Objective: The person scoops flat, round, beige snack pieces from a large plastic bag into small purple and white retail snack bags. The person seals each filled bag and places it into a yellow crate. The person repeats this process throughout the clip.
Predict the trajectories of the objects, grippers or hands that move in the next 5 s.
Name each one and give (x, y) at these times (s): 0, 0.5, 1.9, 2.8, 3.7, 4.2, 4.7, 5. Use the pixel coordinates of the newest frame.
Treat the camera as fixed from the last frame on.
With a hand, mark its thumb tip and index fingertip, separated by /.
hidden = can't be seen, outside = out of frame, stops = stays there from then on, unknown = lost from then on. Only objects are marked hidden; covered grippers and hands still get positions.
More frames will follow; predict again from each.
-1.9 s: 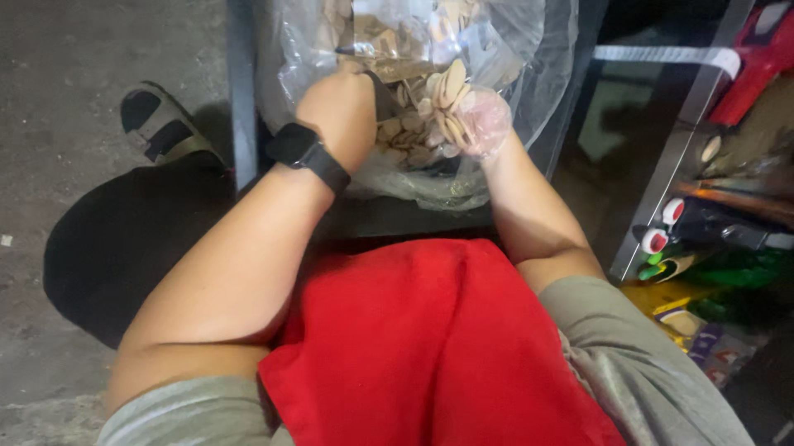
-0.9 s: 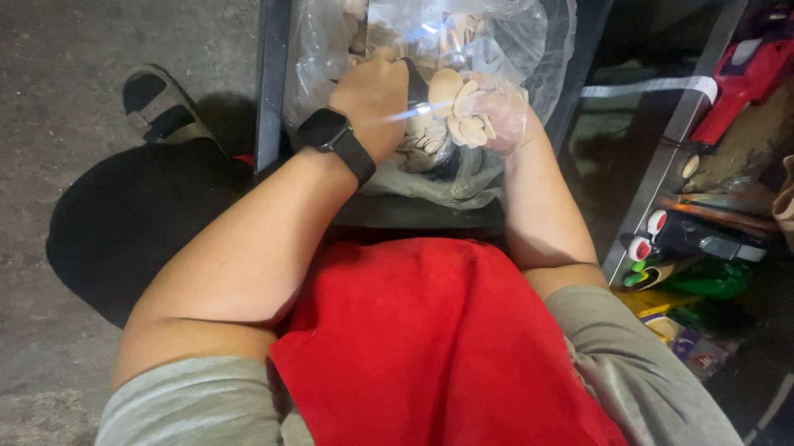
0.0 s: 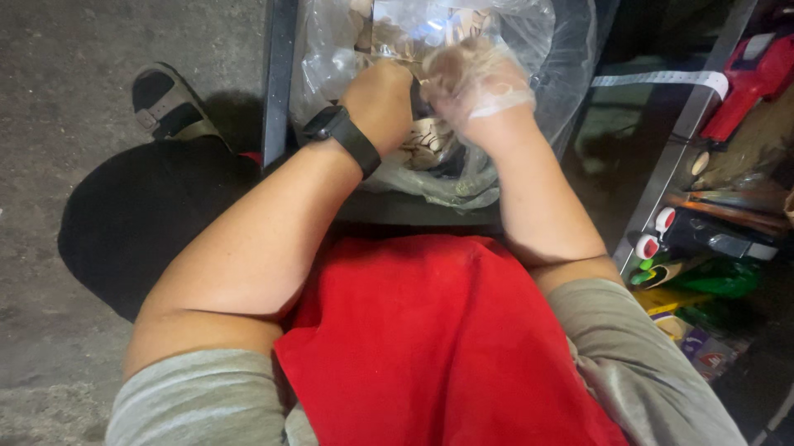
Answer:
purple and white snack bag: (419, 97) (403, 96) (391, 84) (448, 110) (571, 413) (565, 409) hidden hidden
left hand: (405, 91)/(407, 94) (394, 94)/(401, 87) (390, 85)/(399, 71) (452, 148)/(464, 109) (331, 61)/outside (313, 95)/(324, 53) (289, 173)/(291, 130) (290, 203)/(290, 159)
right hand: (429, 92)/(436, 67) (418, 90)/(412, 81) (407, 92)/(423, 63) (528, 169)/(520, 161) (617, 445)/(621, 445) outside (588, 441)/(591, 440) (633, 384)/(636, 377)

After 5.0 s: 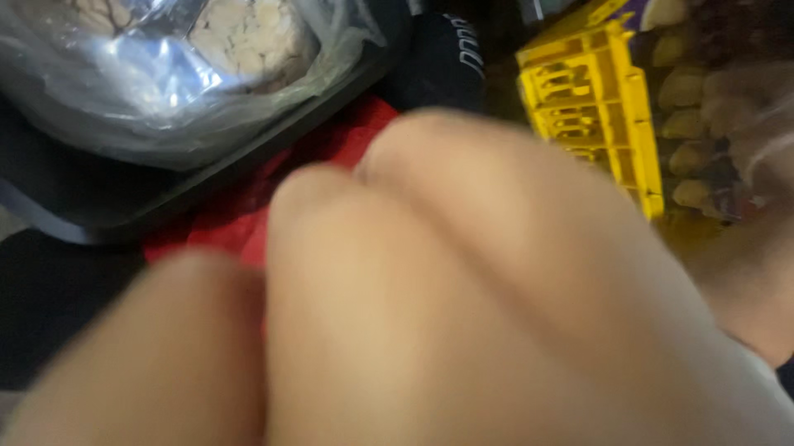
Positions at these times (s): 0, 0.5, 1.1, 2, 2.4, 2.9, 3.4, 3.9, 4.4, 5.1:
purple and white snack bag: hidden hidden hidden (112, 25) (92, 26) outside (59, 4) outside outside outside
left hand: (135, 209)/(91, 175) (116, 181)/(77, 146) (1, 73)/outside (95, 46)/(106, 42) outside outside outside (73, 10)/(66, 7) (87, 12)/outside outside
right hand: (680, 105)/(684, 94) (478, 22)/(471, 6) (231, 22)/(234, 19) (123, 7)/(132, 11) outside outside outside (121, 31)/(92, 7) outside/(104, 13) outside

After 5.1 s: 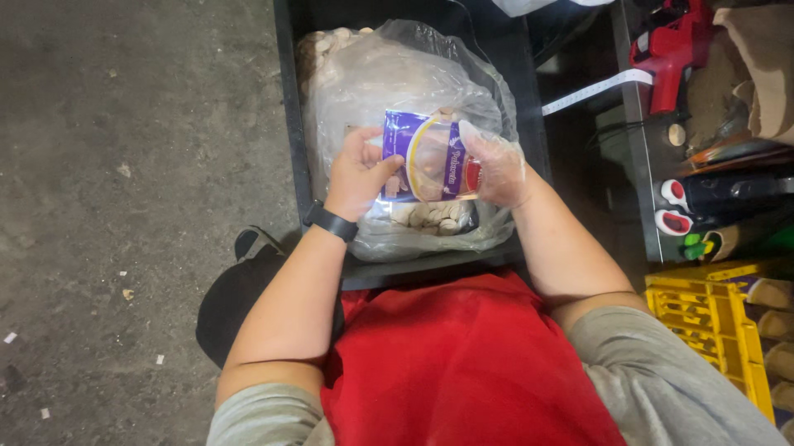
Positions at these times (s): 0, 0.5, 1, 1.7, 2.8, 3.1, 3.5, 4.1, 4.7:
purple and white snack bag: (431, 157) (423, 151) (420, 153) (419, 153) (431, 158) (425, 164) (415, 145) (416, 141) (379, 219)
left hand: (400, 159)/(388, 137) (392, 156)/(381, 131) (387, 151)/(380, 140) (385, 153)/(375, 142) (382, 156)/(386, 142) (379, 153)/(382, 152) (361, 140)/(361, 137) (373, 160)/(372, 159) (365, 209)/(362, 208)
right hand: (468, 122)/(429, 128) (461, 140)/(433, 134) (450, 145)/(420, 135) (445, 145)/(426, 139) (466, 140)/(433, 144) (460, 147)/(432, 164) (449, 140)/(436, 151) (446, 157)/(454, 153) (388, 224)/(384, 217)

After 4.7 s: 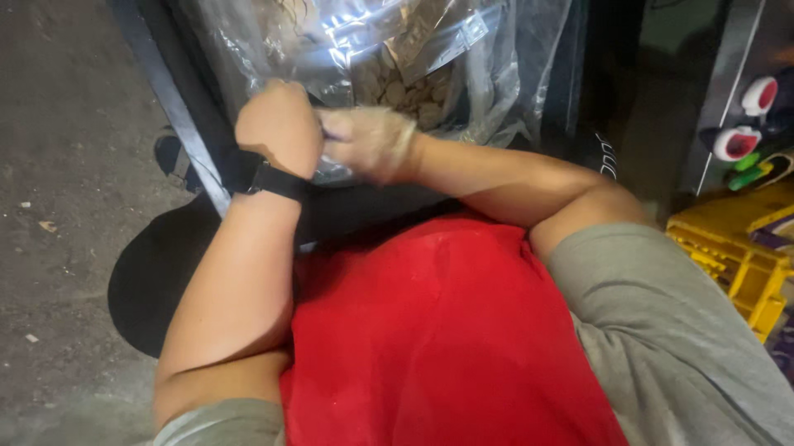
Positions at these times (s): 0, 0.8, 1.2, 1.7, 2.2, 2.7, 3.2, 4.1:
purple and white snack bag: (323, 125) (320, 78) (322, 76) (324, 77) (336, 69) (342, 57) (341, 38) (333, 60)
handful of round beige snack pieces: hidden hidden hidden hidden (439, 56) (408, 8) (368, 48) hidden
left hand: (301, 106)/(297, 103) (286, 85)/(294, 63) (290, 85)/(298, 79) (291, 77)/(299, 79) (307, 77)/(311, 73) (309, 56)/(315, 54) (336, 63)/(341, 56) (304, 72)/(313, 54)
right hand: (333, 138)/(328, 126) (424, 80)/(427, 61) (434, 84)/(438, 61) (439, 81)/(447, 77) (466, 50)/(415, 59) outside (380, 73)/(363, 17) (423, 84)/(420, 80)

